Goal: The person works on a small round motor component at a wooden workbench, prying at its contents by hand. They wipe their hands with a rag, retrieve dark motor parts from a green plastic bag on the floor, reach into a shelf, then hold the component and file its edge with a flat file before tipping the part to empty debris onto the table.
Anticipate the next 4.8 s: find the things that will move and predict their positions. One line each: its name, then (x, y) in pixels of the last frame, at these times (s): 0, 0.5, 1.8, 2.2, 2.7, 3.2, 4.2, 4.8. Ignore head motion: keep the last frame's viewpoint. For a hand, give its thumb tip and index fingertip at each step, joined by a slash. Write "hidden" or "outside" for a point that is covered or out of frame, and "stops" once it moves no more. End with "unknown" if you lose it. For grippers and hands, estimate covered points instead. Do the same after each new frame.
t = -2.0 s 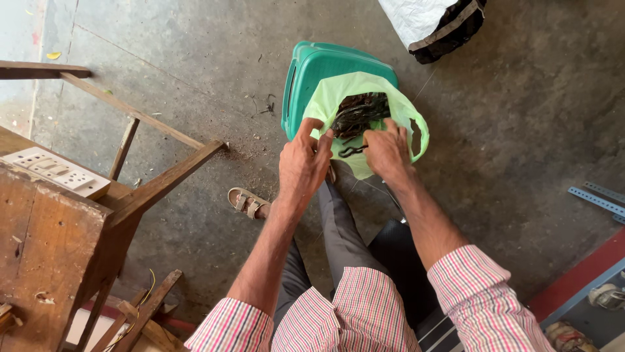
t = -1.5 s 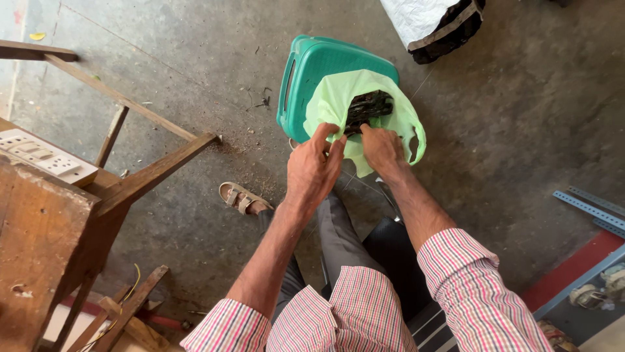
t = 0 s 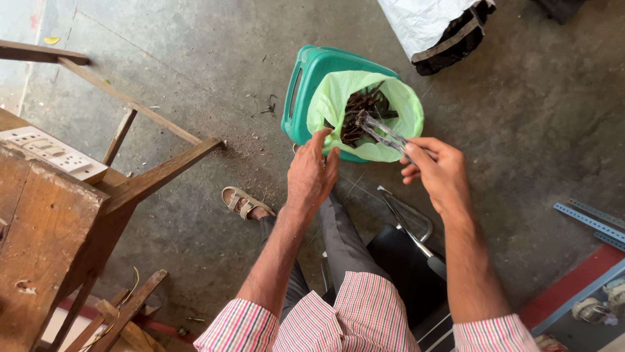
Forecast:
light green plastic bag of scrap: (365, 113) (364, 115) (369, 113) (364, 126) (360, 127) (367, 133) (368, 120) (358, 125)
bundle of dark motor winding wire: (386, 135) (321, 171) (316, 99) (309, 107) (298, 115) (311, 135) (317, 90) (295, 133)
left hand: (337, 147)/(329, 129) (308, 161)/(324, 159) (337, 105)/(322, 101) (329, 115)/(314, 114) (319, 127)/(305, 125) (325, 143)/(312, 143) (335, 101)/(320, 106) (310, 140)/(296, 145)
right hand: (409, 145)/(404, 139) (355, 189)/(349, 178) (342, 94)/(355, 87) (345, 126)/(358, 101) (339, 139)/(358, 100) (380, 154)/(376, 143) (342, 126)/(348, 114) (337, 146)/(340, 127)

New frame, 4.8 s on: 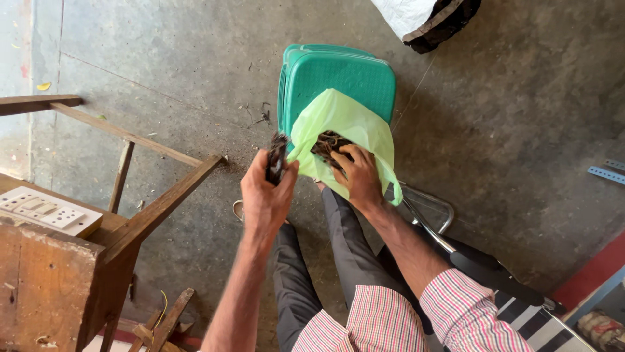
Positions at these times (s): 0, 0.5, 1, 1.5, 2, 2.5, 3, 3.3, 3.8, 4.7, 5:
light green plastic bag of scrap: (344, 137) (344, 138) (359, 131) (362, 132) (355, 134) (352, 133) (353, 135) (353, 135) (353, 135) (351, 142) (350, 140)
bundle of dark motor winding wire: (276, 158) (277, 147) (309, 123) (315, 133) (314, 143) (313, 173) (319, 179) (299, 197) (250, 208) (269, 235) (273, 240)
small thin wire piece: hidden hidden hidden hidden hidden hidden (356, 179) (322, 200) (294, 210) hidden hidden
left hand: (293, 162)/(280, 170) (299, 153)/(285, 163) (327, 127)/(314, 133) (331, 136)/(319, 141) (328, 146)/(317, 151) (340, 170)/(325, 170) (340, 177)/(340, 178) (302, 174)/(313, 180) (257, 192)/(261, 192) (275, 210)/(281, 216) (281, 217)/(285, 220)
right hand: (326, 161)/(326, 140) (332, 137)/(333, 139) (364, 115)/(359, 87) (362, 123)/(368, 113) (371, 127)/(362, 118) (363, 150)/(356, 143) (349, 191)/(347, 184) (325, 211)/(329, 212) (348, 170)/(341, 150) (338, 120)/(344, 112) (329, 121)/(337, 111)

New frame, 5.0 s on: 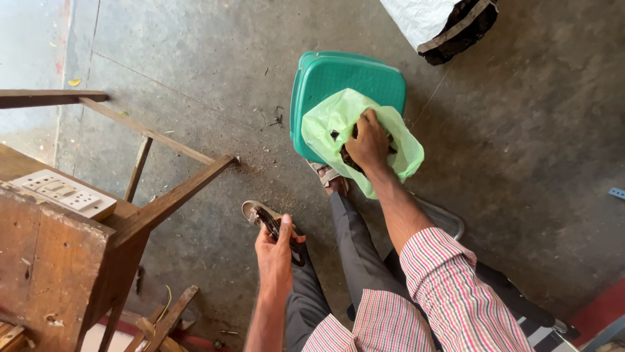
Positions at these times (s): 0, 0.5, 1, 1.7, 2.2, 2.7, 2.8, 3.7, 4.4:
light green plastic bag of scrap: (359, 139) (358, 140) (347, 141) (347, 141) hidden hidden hidden hidden hidden
bundle of dark motor winding wire: (277, 233) (280, 233) (291, 233) outside outside outside outside outside outside
left hand: (287, 211)/(291, 215) (294, 214)/(295, 215) (266, 221)/(294, 210) outside outside outside outside outside outside
right hand: (339, 120)/(348, 110) (343, 130)/(347, 123) (324, 234)/(328, 222) outside outside outside outside outside outside

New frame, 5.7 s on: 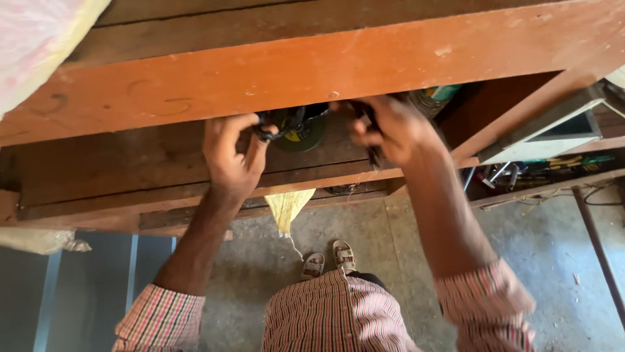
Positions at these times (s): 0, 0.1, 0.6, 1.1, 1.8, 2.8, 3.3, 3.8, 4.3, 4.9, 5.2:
bundle of dark motor winding wire: (371, 135) (355, 124) hidden hidden hidden hidden hidden hidden hidden hidden hidden
small thin wire piece: hidden hidden hidden hidden hidden hidden hidden (449, 315) (461, 313) (449, 296) (443, 295)
black plastic bag: (291, 119) (290, 118) hidden hidden (321, 112) (314, 89) (311, 80) (319, 79) (327, 78) hidden hidden
clear water bottle with green label: (436, 98) (436, 98) (436, 98) (449, 95) (413, 109) (439, 100) stops
left hand: (273, 126)/(257, 118) (274, 127)/(255, 117) (280, 99)/(273, 104) (292, 79)/(291, 76) (310, 106)/(303, 94) (316, 69)/(304, 34) (313, 101)/(312, 54) (320, 8)/outside (341, 63)/(327, 37) (351, 42)/(335, 27) (335, 36)/(322, 21)
right hand: (360, 88)/(355, 92) (337, 67)/(334, 75) (312, 38)/(311, 42) (360, 32)/(358, 32) (398, 31)/(398, 25) (340, 107)/(343, 87) (412, 325)/(415, 315) (442, 314)/(443, 304) (457, 314)/(458, 303) (444, 299)/(447, 289) (439, 298)/(442, 288)

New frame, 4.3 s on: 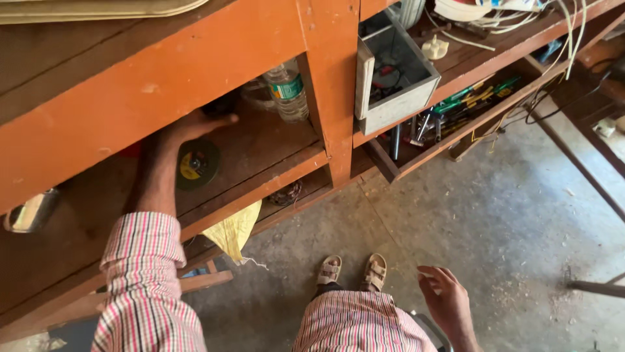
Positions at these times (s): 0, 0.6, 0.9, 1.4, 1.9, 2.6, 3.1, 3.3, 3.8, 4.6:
small thin wire piece: (424, 275) (405, 263) (400, 264) (386, 247) (398, 257) (385, 257) (396, 265) (389, 262) (395, 271) hidden
left hand: (215, 89)/(196, 70) (216, 68)/(201, 59) (194, 69)/(181, 59) (254, 62)/(241, 52) (202, 87)/(192, 77) (234, 51)/(222, 44) (258, 72)/(243, 60) (301, 86)/(285, 66) (273, 35)/(259, 22) (244, 166)/(214, 135)
right hand: (419, 277)/(419, 266) (401, 268)/(402, 257) (396, 268)/(397, 257) (383, 251)/(384, 241) (395, 261)/(395, 251) (382, 263)/(381, 251) (392, 269)/(392, 257) (386, 266)/(386, 254) (390, 273)/(392, 262) (420, 330)/(418, 319)

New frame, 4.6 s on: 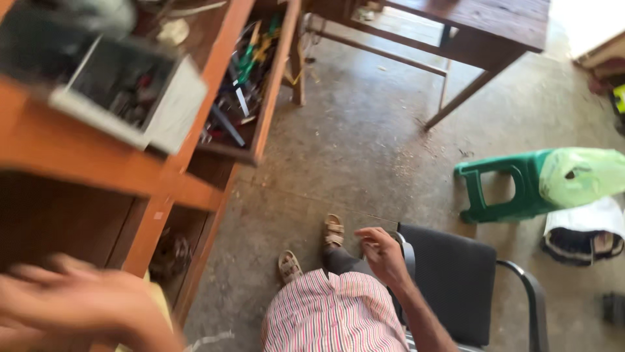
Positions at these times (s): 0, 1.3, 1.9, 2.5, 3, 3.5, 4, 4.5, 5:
left hand: (48, 284)/outside (429, 14)/(424, 5) outside outside outside outside outside outside outside
right hand: (364, 244)/(358, 239) (464, 145)/(461, 154) (512, 32)/(508, 34) outside outside outside outside outside outside

